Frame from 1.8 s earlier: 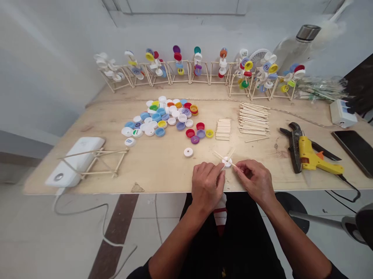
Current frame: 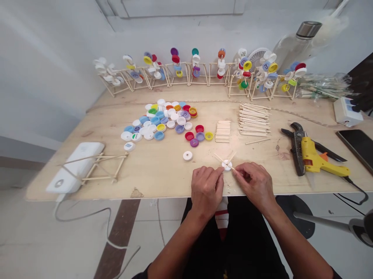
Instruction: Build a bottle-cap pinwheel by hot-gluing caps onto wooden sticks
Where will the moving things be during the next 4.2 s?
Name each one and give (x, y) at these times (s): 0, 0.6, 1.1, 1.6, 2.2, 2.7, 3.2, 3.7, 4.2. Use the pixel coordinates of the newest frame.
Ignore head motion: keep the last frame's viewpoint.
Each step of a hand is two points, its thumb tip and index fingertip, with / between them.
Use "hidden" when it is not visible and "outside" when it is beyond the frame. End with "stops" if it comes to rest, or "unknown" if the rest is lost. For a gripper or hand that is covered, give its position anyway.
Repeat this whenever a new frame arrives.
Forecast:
white bottle-cap hub with stick spokes: (227, 165) (227, 166) (228, 168) (226, 169) (226, 169) (227, 168) (225, 172) (221, 175) (223, 171)
left hand: (220, 175)/(224, 170) (220, 176)/(224, 172) (220, 179)/(225, 174) (220, 180)/(224, 175) (219, 180)/(224, 175) (217, 180)/(223, 175) (209, 182)/(209, 174) (205, 187)/(204, 179) (207, 185)/(206, 176)
right hand: (235, 171)/(236, 174) (235, 173)/(237, 174) (238, 177)/(235, 167) (234, 182)/(229, 167) (232, 181)/(226, 168) (248, 177)/(247, 162) (252, 175)/(248, 165) (225, 221)/(211, 211) outside

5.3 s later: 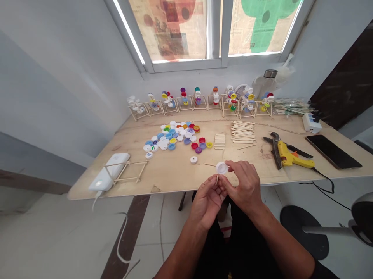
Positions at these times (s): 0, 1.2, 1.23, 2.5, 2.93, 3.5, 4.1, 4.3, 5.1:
left hand: (218, 179)/(218, 178) (212, 174)/(214, 173) (212, 173)/(214, 173) (195, 162)/(197, 159) (198, 156)/(201, 154) (217, 150)/(220, 151) (218, 151)/(220, 155) (215, 150)/(217, 152) (206, 168)/(206, 168)
right hand: (223, 174)/(224, 165) (253, 168)/(248, 168) (254, 166)/(249, 167) (244, 169)/(240, 169) (244, 169)/(239, 169) (244, 170)/(239, 170) (244, 170)/(239, 170) (244, 170)/(239, 170) (295, 161)/(292, 153)

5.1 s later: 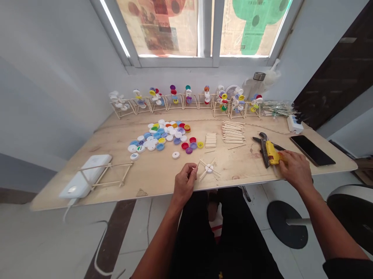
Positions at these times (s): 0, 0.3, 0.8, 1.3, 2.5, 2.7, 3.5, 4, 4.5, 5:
yellow hot glue gun: (273, 154) (274, 153) (284, 149) (237, 180) (234, 187) (231, 187) stops
short wooden stick: (199, 164) (197, 165) (197, 167) (200, 169) (205, 172) stops
left hand: (197, 169)/(197, 169) (196, 171)/(196, 170) (197, 171)/(198, 169) (198, 173)/(201, 172) (203, 175)/(206, 174) stops
right hand: (281, 160)/(279, 153) (279, 159)/(277, 151) (274, 162)/(280, 151) (228, 188)/(227, 185) (226, 191)/(229, 193) (224, 193)/(231, 198) (221, 190)/(232, 197) stops

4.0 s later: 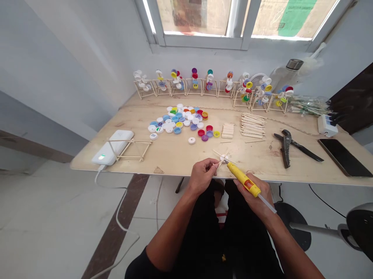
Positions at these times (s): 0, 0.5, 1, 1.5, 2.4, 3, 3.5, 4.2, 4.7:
yellow hot glue gun: (244, 179) (243, 179) (243, 179) (251, 172) stops
right hand: (237, 182)/(247, 191) (236, 183)/(247, 191) (237, 181)/(248, 191) (240, 176)/(243, 178) (241, 175)/(243, 176) stops

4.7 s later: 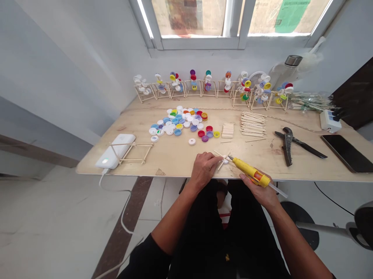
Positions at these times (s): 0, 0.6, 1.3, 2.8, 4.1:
yellow hot glue gun: (251, 172) (251, 172) (250, 172) (266, 162) (256, 172)
left hand: (217, 161)/(223, 160) (219, 162)/(222, 161) (219, 161)/(223, 162) (218, 146)/(220, 148) (225, 162)/(222, 158)
right hand: (241, 176)/(243, 175) (241, 176)/(243, 175) (240, 176)/(242, 176) (255, 166)/(259, 169) (247, 175)/(250, 180)

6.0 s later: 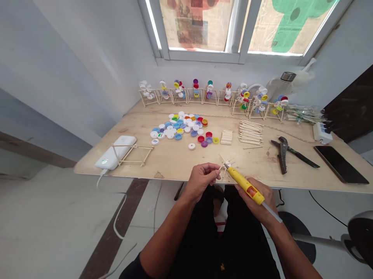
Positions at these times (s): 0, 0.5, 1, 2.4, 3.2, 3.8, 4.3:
yellow hot glue gun: (245, 185) (258, 175) stops
short wooden stick: (221, 167) (221, 162) (221, 162) (222, 163) (225, 161) stops
left hand: (223, 172)/(222, 170) (219, 166)/(219, 166) (215, 162)/(218, 164) (216, 161)/(218, 164) (220, 162)/(225, 162) (217, 159)/(220, 157) (219, 159)/(222, 159)
right hand: (238, 187)/(246, 194) (246, 177)/(248, 179) (245, 175)/(246, 177) (245, 175)/(245, 177) (246, 175)/(248, 178) stops

